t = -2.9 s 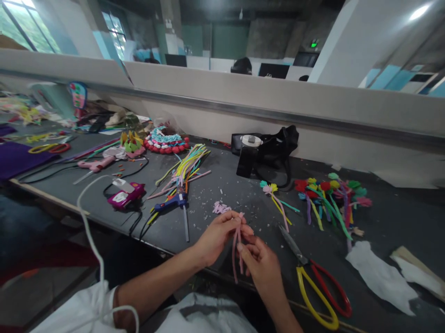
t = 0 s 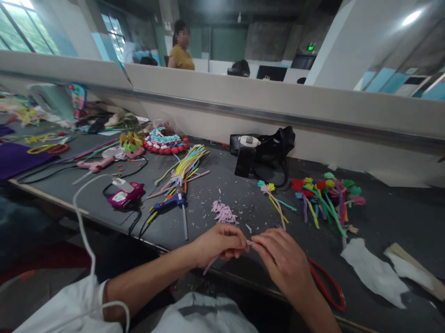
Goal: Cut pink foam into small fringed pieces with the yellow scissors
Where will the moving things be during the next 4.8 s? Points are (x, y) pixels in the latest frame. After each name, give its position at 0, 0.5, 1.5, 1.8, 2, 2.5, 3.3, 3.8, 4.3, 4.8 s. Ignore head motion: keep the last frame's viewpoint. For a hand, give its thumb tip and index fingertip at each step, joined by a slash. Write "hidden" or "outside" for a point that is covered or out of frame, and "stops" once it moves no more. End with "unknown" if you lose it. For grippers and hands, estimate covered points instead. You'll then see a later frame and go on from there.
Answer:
pink pipe cleaner: (247, 243) (249, 248) (246, 241) (246, 241) (246, 237) (249, 234) (251, 234) (249, 235) (250, 235) (248, 228)
left hand: (250, 243)/(247, 249) (249, 251)/(248, 258) (241, 240)/(243, 247) (242, 245)/(246, 252) (247, 240)/(246, 245) (243, 235)/(246, 242) (251, 235)/(252, 240) (243, 235)/(247, 242) (243, 244)/(247, 249) (245, 231)/(247, 236)
right hand: (257, 244)/(251, 243) (259, 249)/(250, 249) (251, 245)/(248, 250) (252, 237)/(249, 242) (250, 237)/(247, 241) (255, 240)/(249, 244) (255, 236)/(251, 241) (251, 240)/(247, 242) (256, 235)/(253, 240) (248, 232)/(248, 239)

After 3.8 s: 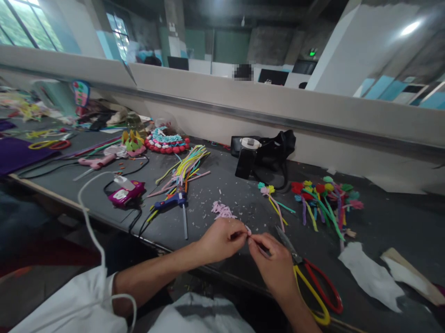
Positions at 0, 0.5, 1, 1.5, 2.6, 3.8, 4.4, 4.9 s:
left hand: (244, 236)/(247, 242) (243, 244)/(247, 250) (246, 232)/(247, 236) (244, 232)/(248, 238) (253, 242)/(255, 245) (250, 238)/(251, 246) (250, 233)/(252, 238) (247, 235)/(247, 240)
right hand: (251, 240)/(247, 242) (256, 235)/(254, 240) (248, 232)/(248, 239) (250, 236)/(248, 242) (256, 233)/(256, 240) (261, 235)/(260, 240) (253, 232)/(256, 243) (259, 236)/(255, 239)

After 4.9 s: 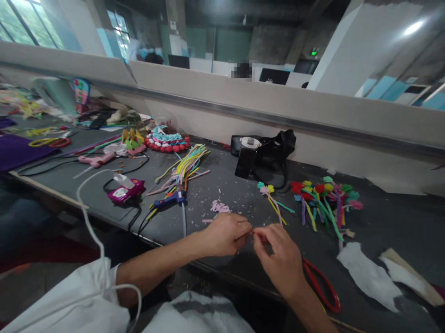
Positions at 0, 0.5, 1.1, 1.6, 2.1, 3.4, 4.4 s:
left hand: (245, 234)/(245, 239) (251, 237)/(250, 238) (250, 236)/(251, 235) (250, 235)/(252, 235) (249, 235)/(252, 236) (257, 245)/(250, 247) (253, 239)/(257, 237)
right hand: (257, 235)/(253, 238) (255, 230)/(255, 236) (255, 231)/(254, 240) (255, 234)/(255, 243) (257, 237)/(255, 244) (258, 242)/(257, 252) (259, 236)/(261, 247)

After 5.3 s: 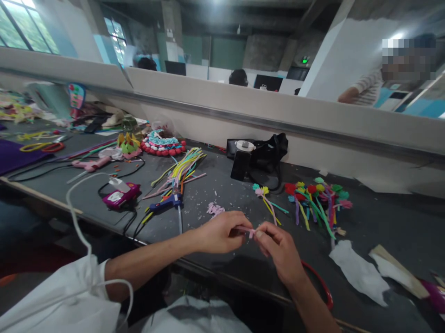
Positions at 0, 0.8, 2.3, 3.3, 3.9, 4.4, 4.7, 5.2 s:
pink pipe cleaner: (245, 230) (213, 250) (248, 234) (216, 252) (250, 240) (215, 253) (218, 256) (216, 252)
left hand: (250, 241)/(253, 237) (252, 238)/(245, 241) (246, 239)/(252, 238) (249, 242)/(247, 242) (251, 243)/(250, 243) (247, 241)/(245, 241) stops
right hand: (256, 232)/(258, 244) (253, 243)/(250, 249) (256, 234)/(258, 246) (254, 245)/(252, 252) (254, 240)/(256, 252) (253, 244)/(250, 249) (253, 249)/(251, 256) (254, 245)/(250, 248)

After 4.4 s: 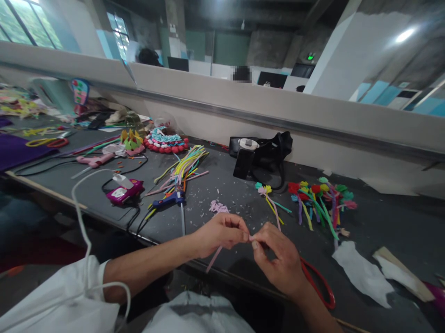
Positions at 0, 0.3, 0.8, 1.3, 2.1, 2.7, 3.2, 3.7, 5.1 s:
pink pipe cleaner: (218, 252) (222, 254) (219, 250) (245, 235) (205, 255) (179, 227) (176, 229) (201, 225) (273, 207)
left hand: (250, 240)/(248, 240) (247, 243)/(246, 240) (249, 240)/(248, 240) (246, 237)/(249, 240) (241, 240)/(240, 243) (236, 229)/(236, 235) (237, 227)/(236, 232) (233, 232)/(234, 238) (197, 186)/(199, 185)
right hand: (257, 243)/(253, 248) (256, 248)/(254, 255) (257, 244)/(253, 247) (255, 234)/(252, 237) (247, 240)/(244, 243) (243, 231)/(238, 231) (240, 227)/(238, 228) (238, 227)/(236, 229) (269, 193)/(270, 191)

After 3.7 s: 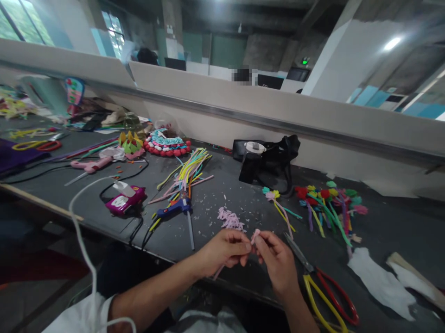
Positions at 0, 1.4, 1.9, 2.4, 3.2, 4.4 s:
pink pipe cleaner: (240, 250) (290, 215) stops
pink pipe cleaner: (193, 184) (193, 184) (200, 181) (198, 182) (211, 168) (236, 230)
left hand: (254, 245)/(253, 252) (204, 192)/(206, 190) (205, 191)/(202, 185) (206, 182)/(203, 177) (204, 143)/(203, 144) (252, 218)/(248, 221)
right hand: (256, 238)/(252, 240) (278, 198)/(278, 196) (275, 203)/(276, 200) (282, 209)/(283, 210) (277, 232)/(274, 230) (264, 235)/(260, 236)

